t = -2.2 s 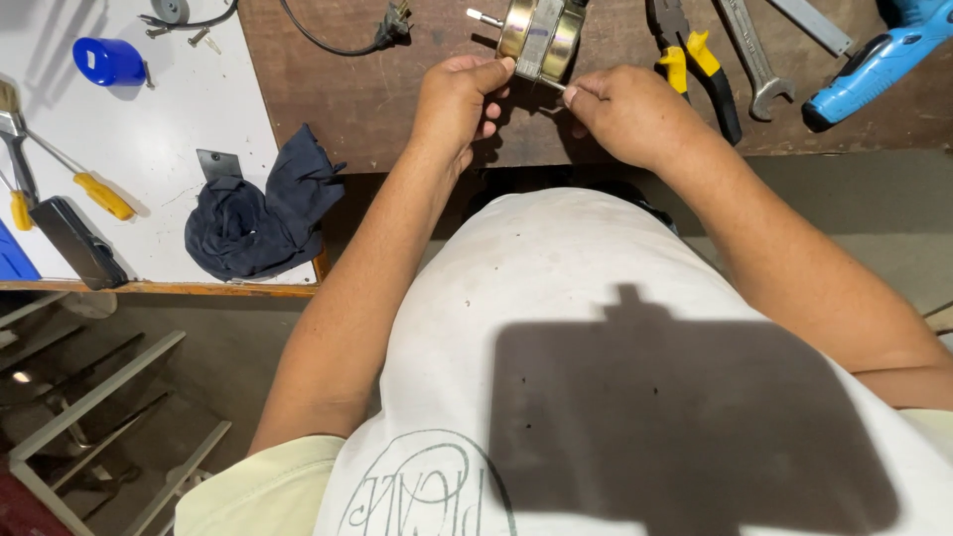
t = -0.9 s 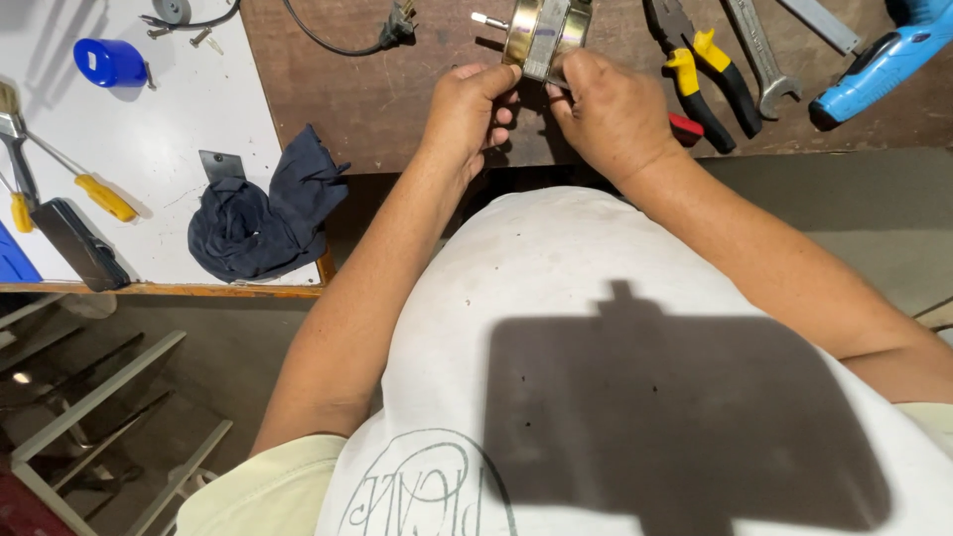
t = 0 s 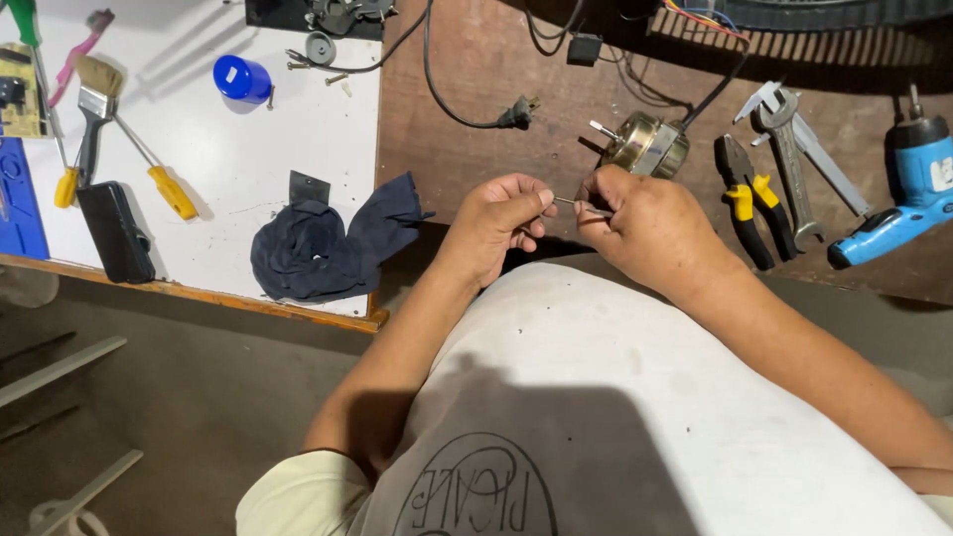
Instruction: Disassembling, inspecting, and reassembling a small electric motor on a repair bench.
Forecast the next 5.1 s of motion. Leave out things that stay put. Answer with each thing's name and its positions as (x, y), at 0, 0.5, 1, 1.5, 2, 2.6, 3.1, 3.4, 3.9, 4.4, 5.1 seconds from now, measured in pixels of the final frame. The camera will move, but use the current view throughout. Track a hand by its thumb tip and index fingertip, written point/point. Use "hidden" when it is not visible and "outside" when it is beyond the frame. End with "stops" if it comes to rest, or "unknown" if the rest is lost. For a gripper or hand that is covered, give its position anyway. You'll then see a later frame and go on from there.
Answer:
red-handled screwdriver: (599, 210) (527, 183) (459, 158) (437, 147) (396, 143) hidden hidden hidden hidden hidden (329, 164)
long thin bolt: (564, 199) (495, 172) (445, 157) (410, 149) (384, 139) (371, 140) (370, 150) (365, 151) (371, 157) (301, 112) (272, 110)
left hand: (551, 198)/(549, 196) (472, 176)/(479, 170) (419, 154)/(426, 161) (382, 150)/(393, 151) (355, 139)/(372, 151) (334, 143)/(345, 149) (338, 157)/(344, 147) (309, 143)/(332, 142) (355, 174)/(354, 147) (308, 132)/(286, 115) (329, 161)/(337, 156)
right hand: (584, 211)/(597, 208) (513, 175)/(523, 176) (471, 174)/(465, 145) (425, 149)/(436, 141) (394, 147)/(403, 140) (389, 145)/(398, 133) (375, 135)/(394, 156) (373, 138)/(394, 159) (380, 143)/(398, 159) (384, 138)/(391, 144) (402, 169)/(411, 143)

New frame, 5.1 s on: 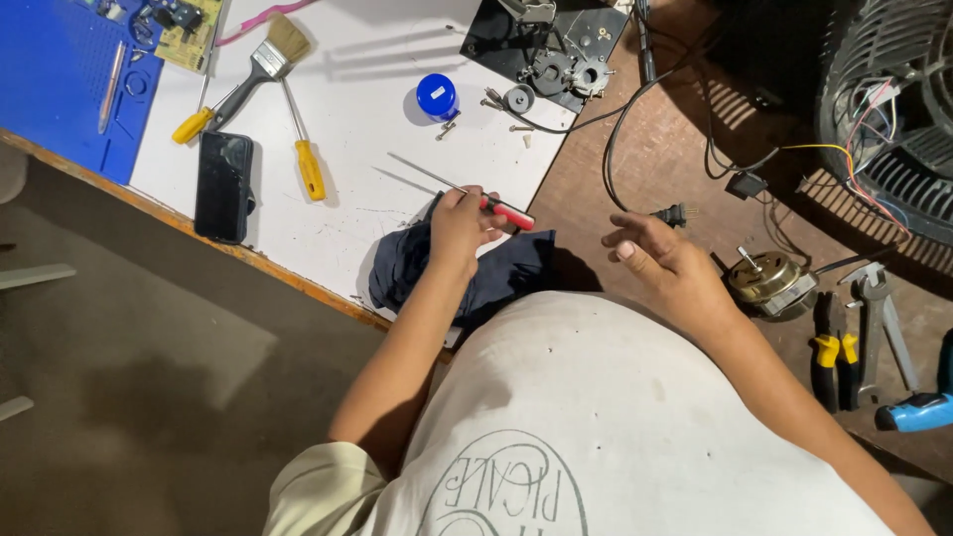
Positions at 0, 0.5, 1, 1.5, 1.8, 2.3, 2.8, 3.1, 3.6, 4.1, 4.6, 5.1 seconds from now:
red-handled screwdriver: (476, 198) (456, 132) stops
brass front motor cover: (761, 277) (761, 277) (761, 277) (739, 268) (747, 273) (739, 268) (748, 277) (753, 281) (737, 281) (724, 275) (723, 275) hidden
steel rotor with shaft: (749, 261) (749, 261) (749, 261) hidden hidden hidden hidden hidden (758, 291) (753, 291) (752, 289) (740, 288)
stator with copper windings: (788, 293) (788, 293) (788, 293) (761, 281) (774, 287) (774, 289) (778, 290) (792, 294) (782, 298) stops
brass rear motor cover: (797, 305) (797, 305) (797, 305) (775, 291) (791, 296) (793, 298) (801, 298) (814, 298) stops
left hand: (477, 195)/(481, 192) (513, 212)/(510, 207) (707, 286)/(699, 263) (709, 296)/(769, 247) (721, 284)/(769, 246) (722, 291)/(761, 247) (729, 310)/(768, 253) (732, 310)/(770, 251) (723, 316)/(746, 251) (713, 310)/(736, 250) (720, 329)/(744, 240) (727, 303)/(734, 275)
right hand: (616, 245)/(613, 220) (772, 309)/(763, 289) (780, 323)/(819, 296) (750, 312)/(783, 266) (775, 323)/(798, 270) (776, 322)/(799, 267) (788, 322)/(799, 267) (787, 308)/(803, 268) (790, 316)/(803, 274) (789, 318)/(804, 275) (787, 315)/(804, 274) (785, 310)/(801, 271)

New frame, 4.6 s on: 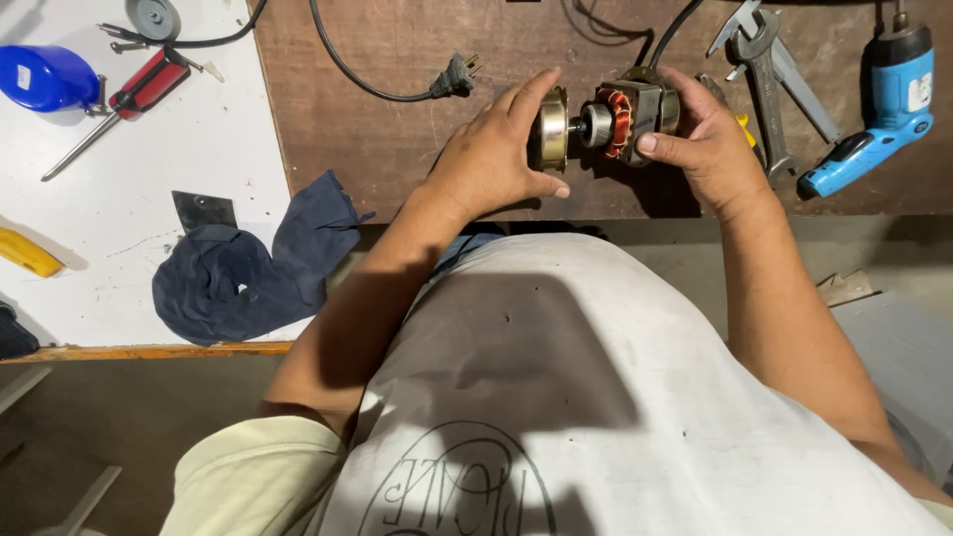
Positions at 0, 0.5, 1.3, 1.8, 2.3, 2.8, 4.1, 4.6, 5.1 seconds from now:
brass front motor cover: (549, 128) hidden hidden hidden (529, 145) hidden (609, 205) (542, 162) hidden
steel rotor with shaft: (596, 125) (595, 124) (533, 128) (536, 143) (559, 171) (568, 171) (611, 175) (649, 169) (663, 172)
left hand: (568, 198)/(555, 69) (581, 150)/(575, 113) (534, 157)/(525, 103) (530, 172)/(522, 121) (548, 181)/(551, 144) (551, 190)/(557, 145) (581, 234)/(549, 118) (520, 181)/(503, 101) (534, 139)/(524, 93)
right hand: (641, 144)/(656, 70) (634, 141)/(650, 69) (631, 142)/(662, 68) (628, 136)/(670, 66) (574, 189)/(579, 160) (580, 183)/(587, 159) (621, 169)/(593, 168) (676, 152)/(629, 171) (688, 154)/(641, 175)

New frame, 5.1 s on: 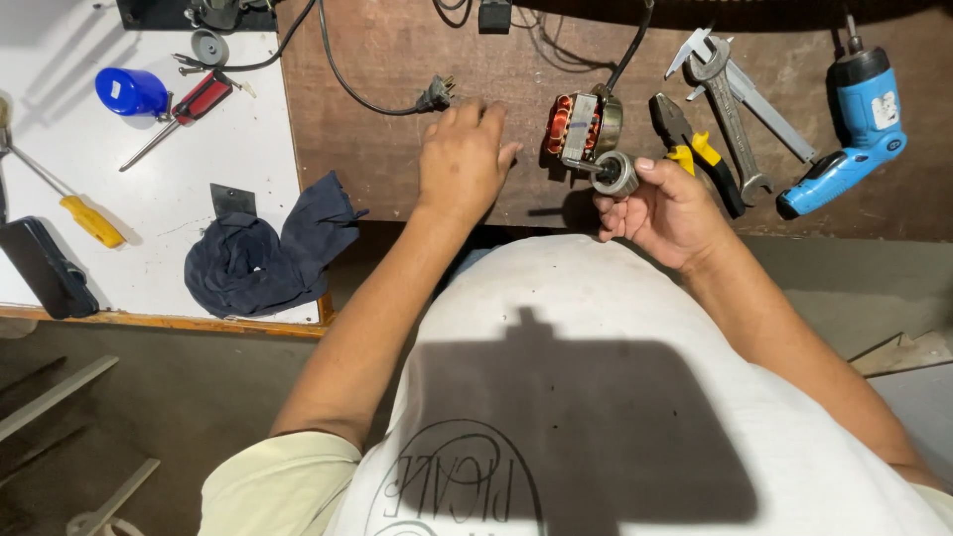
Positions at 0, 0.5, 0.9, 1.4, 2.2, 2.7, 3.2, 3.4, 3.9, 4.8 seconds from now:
steel rotor with shaft: (614, 174) (628, 183) (622, 194) (619, 199) (618, 191) (617, 191) (622, 195) (628, 195) (618, 205) (619, 219)
left hand: (512, 151)/(501, 110) (527, 81)/(527, 82) (513, 81)/(531, 63) (529, 126)/(534, 119) (538, 184)/(534, 174) (549, 180)/(535, 172) (563, 196)/(557, 173) (571, 198)/(568, 174) (604, 217)/(598, 183) (605, 232)/(599, 196)
right hand: (642, 161)/(602, 181) (650, 178)/(619, 192) (630, 203)/(617, 189) (621, 218)/(612, 182) (615, 215)/(616, 164) (606, 220)/(617, 160) (618, 219)/(614, 164) (626, 217)/(616, 167) (620, 221)/(603, 179) (616, 182)/(602, 192)

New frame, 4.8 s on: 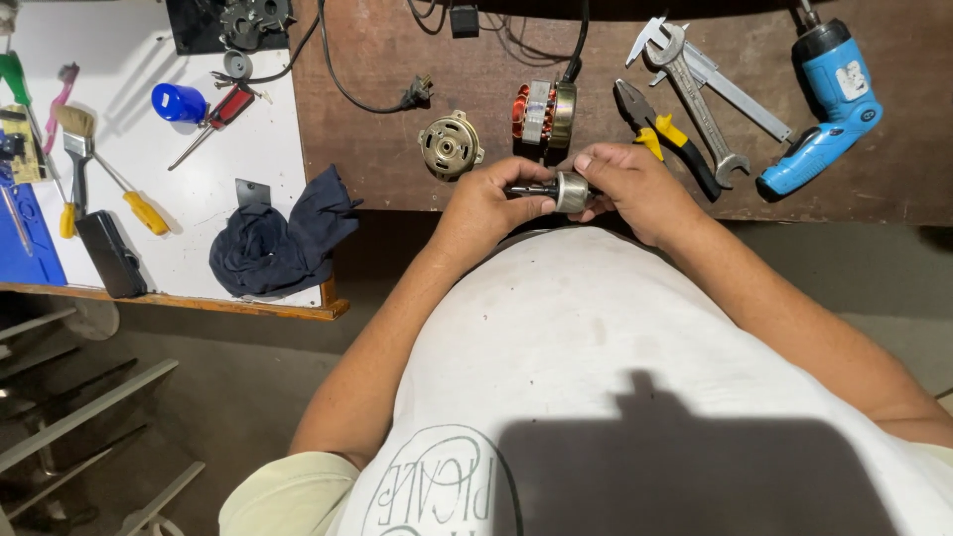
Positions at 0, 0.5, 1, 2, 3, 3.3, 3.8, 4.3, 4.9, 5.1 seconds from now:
steel rotor with shaft: (572, 192) (517, 179) (471, 71) (474, 94) (469, 103) stops
black office chair: hidden hidden hidden (687, 452) (632, 381) (634, 379) hidden hidden (657, 326) (632, 402)
left hand: (558, 204)/(552, 171) (526, 206)/(521, 155) (484, 97)/(470, 53) (458, 123)/(440, 79) (368, 271)/(364, 280) (341, 274)/(349, 286) (432, 325)/(425, 316) (429, 353)/(408, 353) (449, 291)/(443, 302) (479, 277)/(463, 283)
right hand: (573, 159)/(564, 172) (540, 156)/(534, 134) (568, 148)/(580, 126) (650, 375)/(659, 382) (647, 354)/(640, 388) (680, 329)/(675, 366) (745, 269)/(749, 310) (778, 275)/(781, 313) (686, 291)/(689, 318) (641, 281)/(663, 294)

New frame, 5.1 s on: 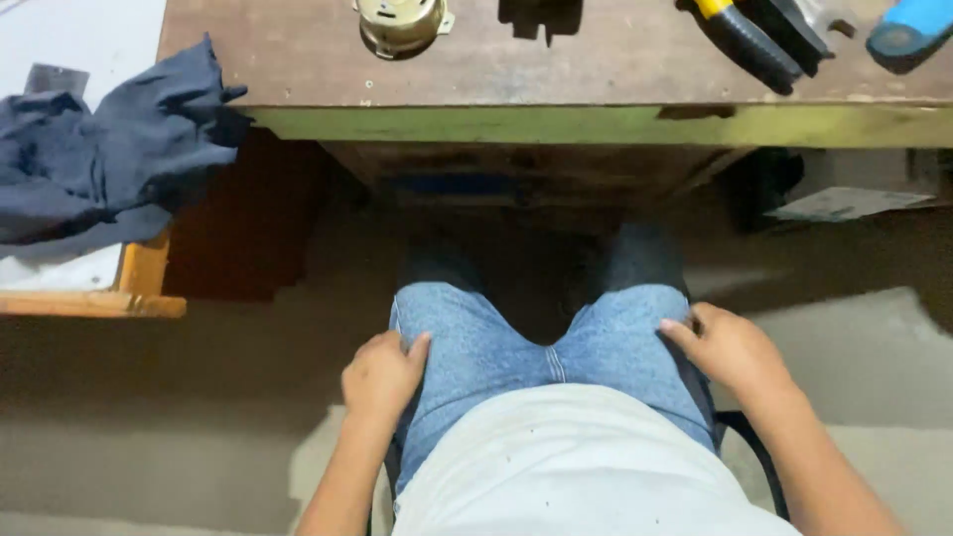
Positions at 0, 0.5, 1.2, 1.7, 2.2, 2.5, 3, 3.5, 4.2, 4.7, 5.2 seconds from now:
stator with copper windings: outside outside outside outside outside outside (529, 4) outside outside outside outside
left hand: (425, 336)/(402, 357) (439, 421)/(417, 433) (446, 87)/(400, 7) (429, 39)/outside (522, 52)/outside (517, 41)/outside (521, 61)/outside (489, 51)/outside outside outside outside
right hand: (661, 323)/(695, 344) (664, 410)/(699, 420) (623, 60)/(623, 31) (624, 14)/outside (532, 59)/outside (561, 45)/outside (591, 12)/outside outside outside (531, 9)/outside (552, 32)/outside

